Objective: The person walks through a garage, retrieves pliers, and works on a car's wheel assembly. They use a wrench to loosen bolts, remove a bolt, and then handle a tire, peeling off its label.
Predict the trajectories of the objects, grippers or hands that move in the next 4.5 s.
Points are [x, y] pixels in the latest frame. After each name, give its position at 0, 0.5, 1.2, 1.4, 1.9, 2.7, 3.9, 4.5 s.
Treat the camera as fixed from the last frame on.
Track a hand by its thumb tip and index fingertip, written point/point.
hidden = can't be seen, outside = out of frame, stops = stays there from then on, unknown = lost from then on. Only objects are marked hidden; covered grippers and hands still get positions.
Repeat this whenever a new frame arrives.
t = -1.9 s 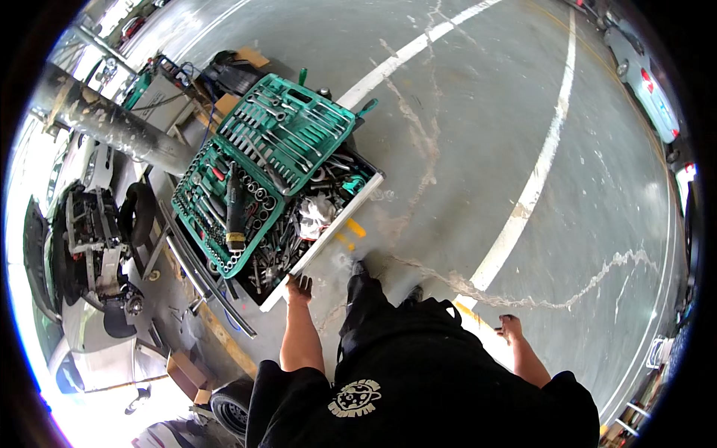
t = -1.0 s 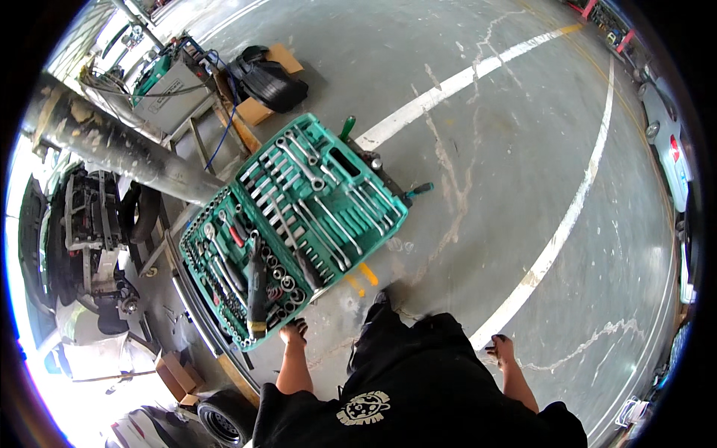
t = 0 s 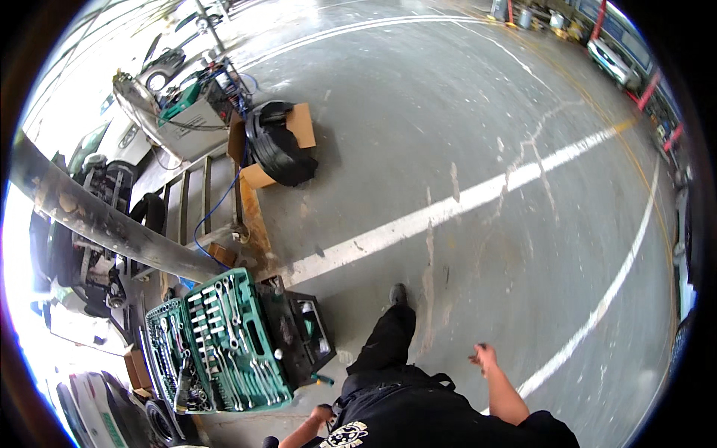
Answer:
left hand: [335, 411]/[330, 411] [345, 284]/[347, 291] [345, 175]/[347, 181] [340, 176]/[342, 180] [300, 87]/[301, 91] [276, 77]/[278, 78] [202, 93]/[202, 96] [189, 104]/[191, 105]
right hand: [474, 346]/[473, 346] [510, 274]/[509, 278] [460, 112]/[462, 116] [433, 92]/[435, 97] [401, 83]/[402, 85] [325, 41]/[329, 42] [231, 71]/[234, 71] [190, 93]/[192, 93]

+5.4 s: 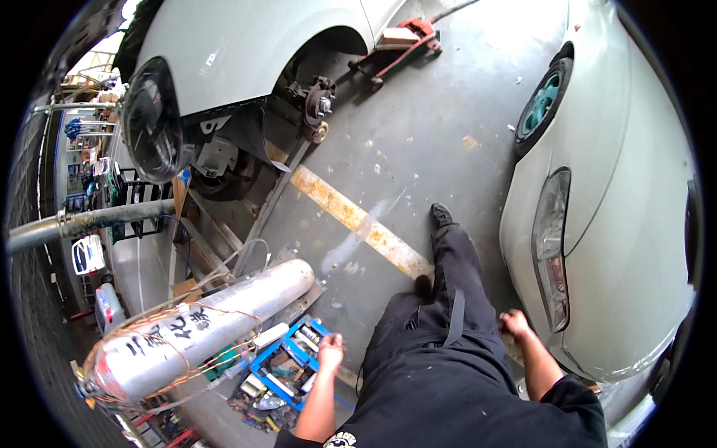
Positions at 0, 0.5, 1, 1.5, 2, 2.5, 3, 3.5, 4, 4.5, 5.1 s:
left hand: [338, 336]/[341, 336] [368, 383]/[371, 385] [400, 389]/[405, 389] [423, 382]/[429, 383] [454, 406]/[456, 404] [443, 430]/[444, 428] [452, 436]/[456, 433] outside outside outside [229, 421]/[231, 420]
right hand: [500, 316]/[501, 320] [498, 235]/[497, 240] [500, 230]/[501, 235] [495, 203]/[495, 207] [472, 231]/[475, 230] [415, 321]/[420, 314] [315, 421]/[316, 415] [303, 422]/[306, 415] [280, 437]/[283, 433] [272, 411]/[275, 408] [244, 401]/[248, 401]

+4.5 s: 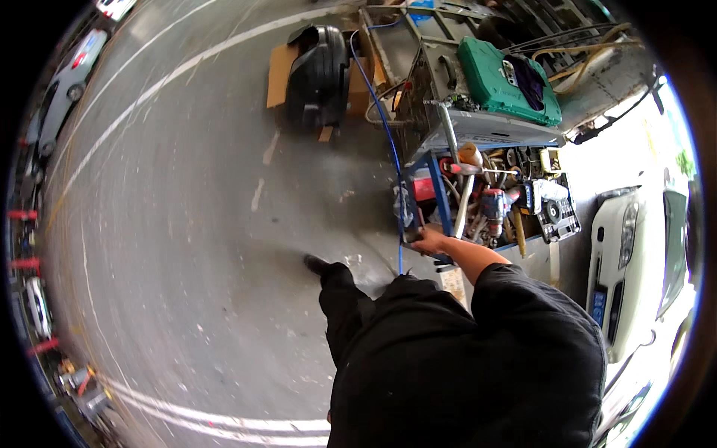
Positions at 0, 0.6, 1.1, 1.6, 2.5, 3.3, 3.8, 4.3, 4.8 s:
left hand: [342, 396]/[342, 397] [165, 250]/[168, 252] [161, 227]/[164, 230] [113, 167]/[116, 169] [102, 145]/[104, 148] [86, 137]/[86, 141] [68, 146]/[69, 147] [66, 144]/[67, 145] [57, 152]/[57, 153]
right hand: [412, 245]/[415, 245] [327, 207]/[332, 212] [219, 71]/[225, 74] [182, 93]/[186, 96] [124, 62]/[127, 63] [93, 76]/[96, 76] [89, 90]/[90, 90] [77, 99]/[78, 99] [72, 109]/[72, 109]

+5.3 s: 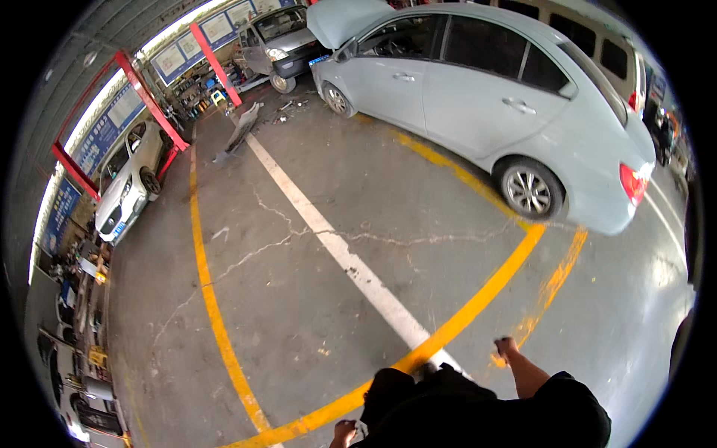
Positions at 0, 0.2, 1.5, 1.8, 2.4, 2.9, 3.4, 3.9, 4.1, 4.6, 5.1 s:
yellow-handled pliers: hidden hidden hidden [277, 106] [277, 106] [277, 106] [277, 106] [277, 106] [275, 108] [282, 85] [297, 40]
left hand: [354, 428]/[352, 426] [344, 393]/[342, 393] [283, 177]/[281, 180] [269, 126]/[270, 128] [273, 130]/[274, 131] [263, 93]/[263, 95] [277, 96]/[277, 99] [281, 108]/[280, 110] [281, 109]/[281, 110] [280, 88]/[281, 89] [295, 44]/[297, 45]
right hand: [493, 347]/[494, 349] [455, 232]/[454, 237] [356, 118]/[359, 121] [353, 125]/[355, 127] [315, 77]/[315, 79] [321, 85]/[322, 87] [321, 66]/[322, 67] [298, 51]/[300, 50] [294, 52]/[295, 51] [296, 62]/[299, 62] [293, 44]/[298, 44]

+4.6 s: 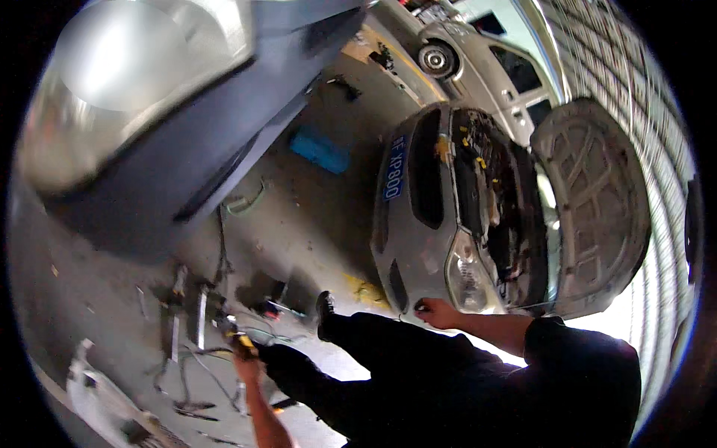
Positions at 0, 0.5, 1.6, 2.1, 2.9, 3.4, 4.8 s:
yellow-handled pliers: [239, 339] [455, 189] [458, 62] [461, 57] [446, 43] [440, 39] outside
left hand: [249, 355]/[243, 349] [446, 225]/[436, 216] [332, 67]/[323, 63] [355, 58]/[352, 58] [396, 39]/[391, 38] [395, 46]/[392, 46] outside
right hand: [411, 315]/[414, 309] [458, 249]/[441, 212] [454, 67]/[447, 64] [458, 64]/[456, 65] [447, 92]/[448, 95] [440, 45]/[441, 47] outside

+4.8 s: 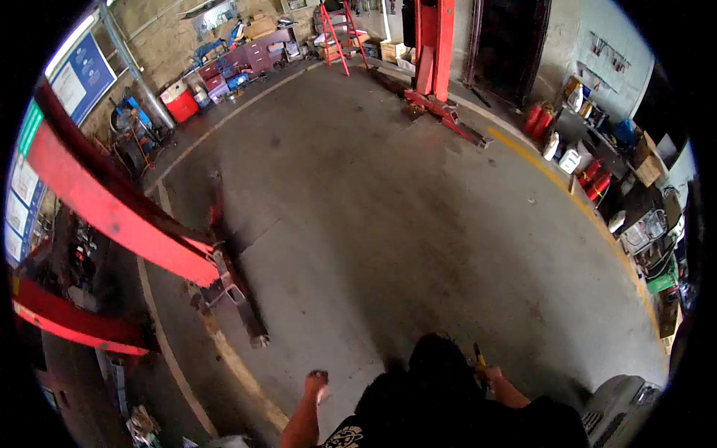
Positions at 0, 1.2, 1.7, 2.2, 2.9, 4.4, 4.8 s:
yellow-handled pliers: [481, 360] [383, 163] [352, 105] [325, 76] [316, 54] [307, 49] [306, 48]
left hand: [323, 376]/[323, 378] [258, 149]/[259, 151] [273, 152]/[271, 156] [258, 112]/[256, 114] [261, 84]/[260, 85] [329, 54]/[330, 56] [333, 58]/[333, 59]
right hand: [472, 376]/[474, 378] [382, 168]/[387, 171] [351, 108]/[354, 110] [324, 78]/[327, 79] [314, 55]/[315, 56] [303, 46]/[303, 48] [303, 45]/[303, 47]

